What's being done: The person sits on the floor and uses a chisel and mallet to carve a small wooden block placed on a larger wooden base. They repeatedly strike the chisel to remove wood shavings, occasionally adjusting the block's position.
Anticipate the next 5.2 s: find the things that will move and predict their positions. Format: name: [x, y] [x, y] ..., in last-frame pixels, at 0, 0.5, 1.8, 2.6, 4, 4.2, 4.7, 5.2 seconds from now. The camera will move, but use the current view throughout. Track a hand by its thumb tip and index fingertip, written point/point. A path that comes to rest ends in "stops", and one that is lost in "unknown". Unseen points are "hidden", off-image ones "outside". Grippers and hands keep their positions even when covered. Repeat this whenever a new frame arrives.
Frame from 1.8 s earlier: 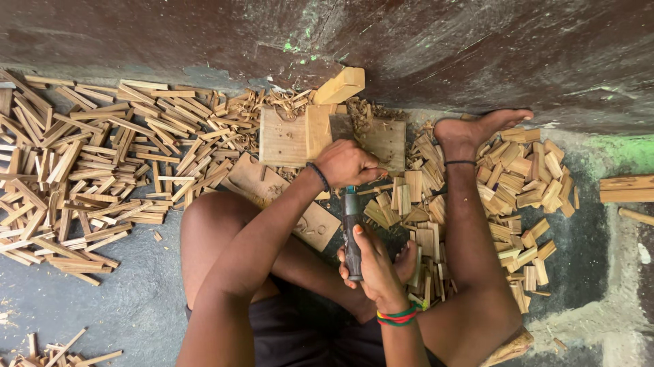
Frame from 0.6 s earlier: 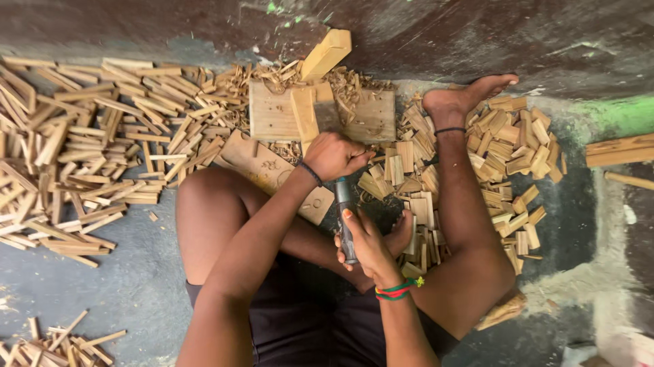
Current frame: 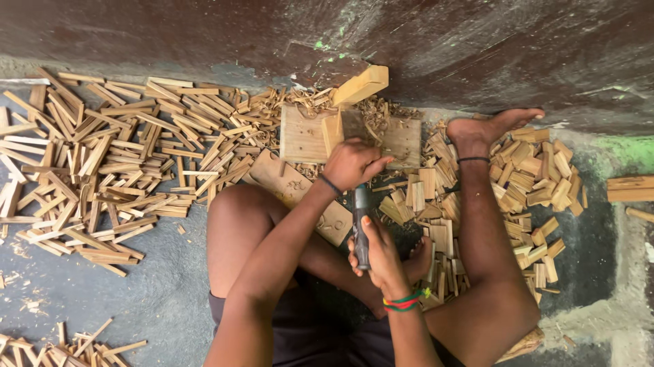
wide chisel with teal neck and dark handle: [361, 190] [408, 199] [393, 214] [383, 209] [368, 197] [363, 192] [361, 187] [385, 170]
left hand: [388, 161]/[370, 164] [341, 149]/[307, 115] [327, 98]/[307, 108] [330, 104]/[317, 109] [397, 192]/[386, 178] [388, 180]/[376, 172] [384, 168]/[371, 168] [364, 168]/[369, 158]
right hand: [366, 217]/[358, 225] [406, 234]/[401, 236] [392, 245]/[380, 243] [373, 244]/[371, 244] [379, 232]/[382, 207] [374, 227]/[377, 203] [371, 221]/[378, 199] [399, 206]/[394, 188]

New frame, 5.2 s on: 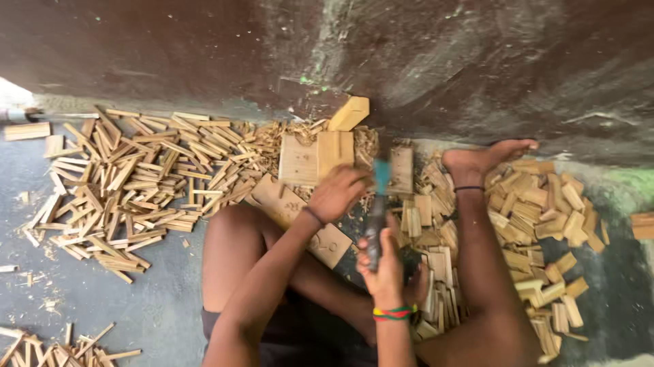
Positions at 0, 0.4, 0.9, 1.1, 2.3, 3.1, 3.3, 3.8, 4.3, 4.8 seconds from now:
wide chisel with teal neck and dark handle: [380, 197] [434, 227] [400, 237] [393, 239] [358, 234] [346, 213] [353, 200] [376, 211] [410, 229] [402, 229]
small thin wooden stick: [337, 145] [337, 145] [337, 145] [343, 145] [351, 143] [351, 143] [351, 143] [351, 143] [351, 143] [361, 137]
left hand: [361, 196]/[365, 186] [346, 170]/[339, 149] [344, 168]/[344, 151] [341, 164]/[344, 147] [388, 223]/[372, 220] [378, 202]/[373, 203] [378, 189]/[372, 188] [353, 198]/[344, 177] [341, 179]/[331, 159] [345, 145]/[350, 132]
right hand: [393, 231]/[390, 215] [426, 261]/[435, 246] [393, 271]/[408, 255] [383, 275]/[400, 257] [367, 270]/[372, 249] [346, 244]/[360, 224] [352, 228]/[362, 208] [377, 248]/[387, 227] [403, 261]/[413, 246] [396, 261]/[407, 247]

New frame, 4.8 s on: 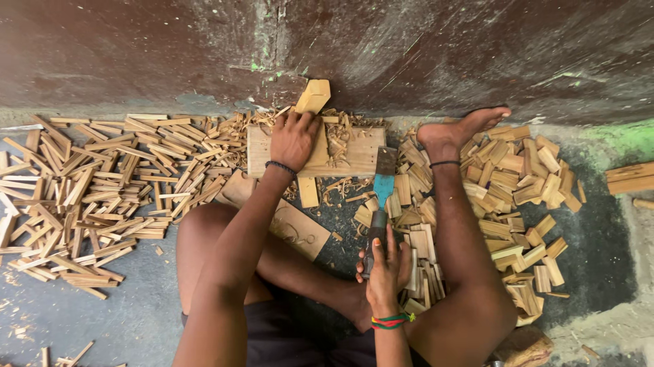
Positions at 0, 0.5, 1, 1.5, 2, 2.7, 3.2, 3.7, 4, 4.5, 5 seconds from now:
wide chisel with teal neck and dark handle: [381, 209] [387, 211] [386, 210] [386, 208] [383, 208] [387, 204] [386, 207] [386, 206] [387, 207] [390, 209] [360, 221]
small thin wooden stick: [326, 119] hidden hidden hidden hidden [303, 140] [306, 140] [303, 134] [305, 128] stops
left hand: [314, 129]/[319, 115] [305, 133]/[298, 131] [321, 175]/[314, 144] [312, 161]/[302, 136] [317, 129]/[318, 113] [303, 153]/[293, 151] [308, 149]/[297, 139] [304, 145]/[290, 144] [307, 134]/[296, 137] [307, 132]/[288, 135] [375, 212]/[368, 187]
right hand: [378, 241]/[389, 226] [379, 241]/[391, 226] [377, 241]/[391, 226] [376, 239]/[390, 225] [372, 238]/[386, 224] [374, 236]/[390, 221] [373, 237]/[389, 222] [372, 236]/[388, 221] [372, 236]/[389, 221] [376, 240]/[395, 225] [363, 264]/[374, 239]

